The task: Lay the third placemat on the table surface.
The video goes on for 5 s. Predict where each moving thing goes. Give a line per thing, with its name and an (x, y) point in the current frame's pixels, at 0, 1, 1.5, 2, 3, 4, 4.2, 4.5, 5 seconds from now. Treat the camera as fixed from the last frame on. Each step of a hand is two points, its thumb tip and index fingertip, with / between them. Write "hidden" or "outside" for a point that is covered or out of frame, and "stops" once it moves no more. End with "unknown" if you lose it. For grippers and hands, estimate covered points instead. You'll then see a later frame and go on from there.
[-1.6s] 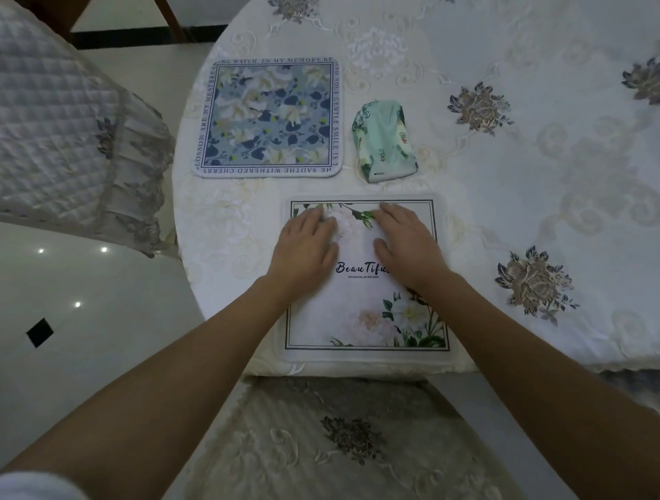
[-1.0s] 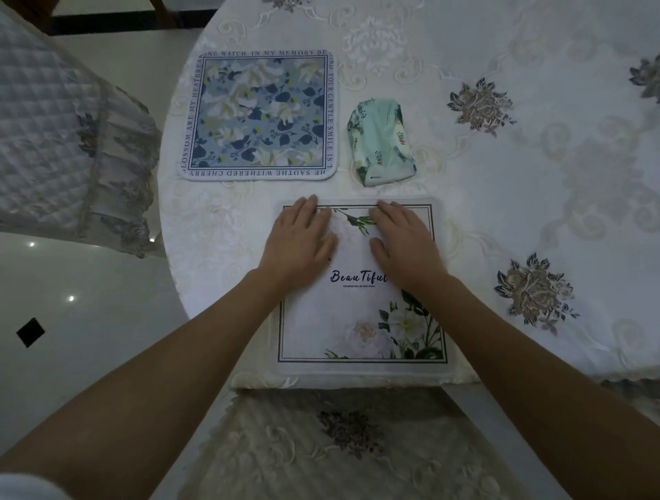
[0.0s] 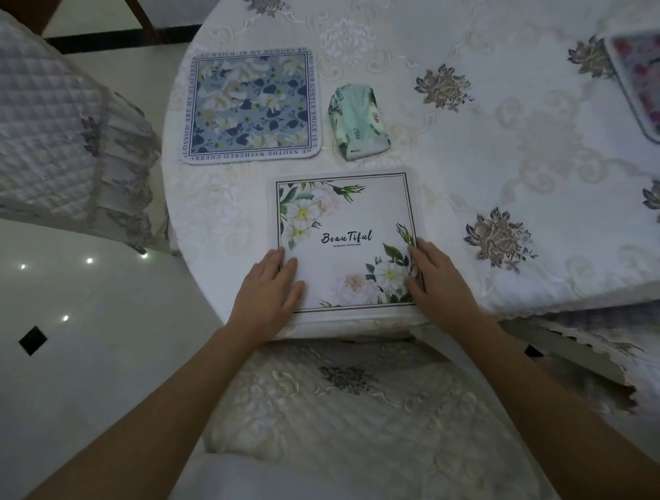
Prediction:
left hand: (300, 282)/(290, 264) (315, 334)/(310, 317) (318, 337)/(313, 324) (299, 316)/(292, 295) (328, 208)/(324, 189) (327, 335)/(319, 313) (316, 341)/(307, 318) (295, 348)/(288, 323) (282, 325)/(272, 304)
right hand: (408, 276)/(414, 246) (389, 335)/(385, 305) (385, 343)/(377, 311) (414, 312)/(417, 279) (355, 204)/(350, 181) (375, 339)/(376, 308) (381, 343)/(382, 312) (413, 347)/(417, 312) (390, 334)/(403, 309)

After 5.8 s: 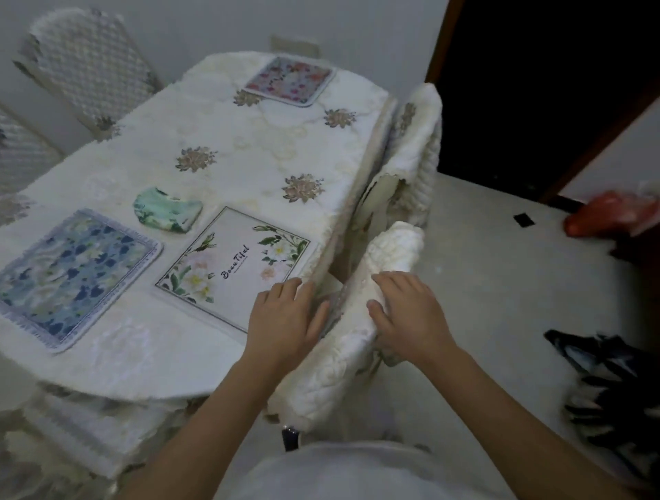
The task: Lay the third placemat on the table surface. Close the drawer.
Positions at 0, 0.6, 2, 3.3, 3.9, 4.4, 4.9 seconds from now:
left hand: (322, 303)/(309, 293) (600, 385)/(563, 358) outside outside outside outside outside
right hand: (372, 301)/(375, 281) outside outside outside outside outside outside

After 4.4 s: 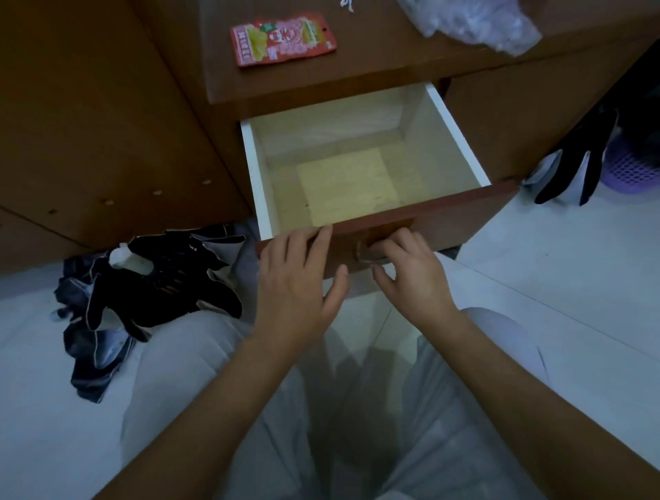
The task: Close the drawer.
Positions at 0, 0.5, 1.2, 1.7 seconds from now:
wooden drawer with white interior: (366, 186) (351, 157) (335, 135) (338, 136)
left hand: (338, 266)/(320, 231) (321, 233)/(306, 202) (286, 193)/(275, 178) (268, 207)/(256, 192)
right hand: (376, 267)/(374, 253) (360, 213)/(359, 213) (341, 148)/(337, 152) (330, 177)/(338, 152)

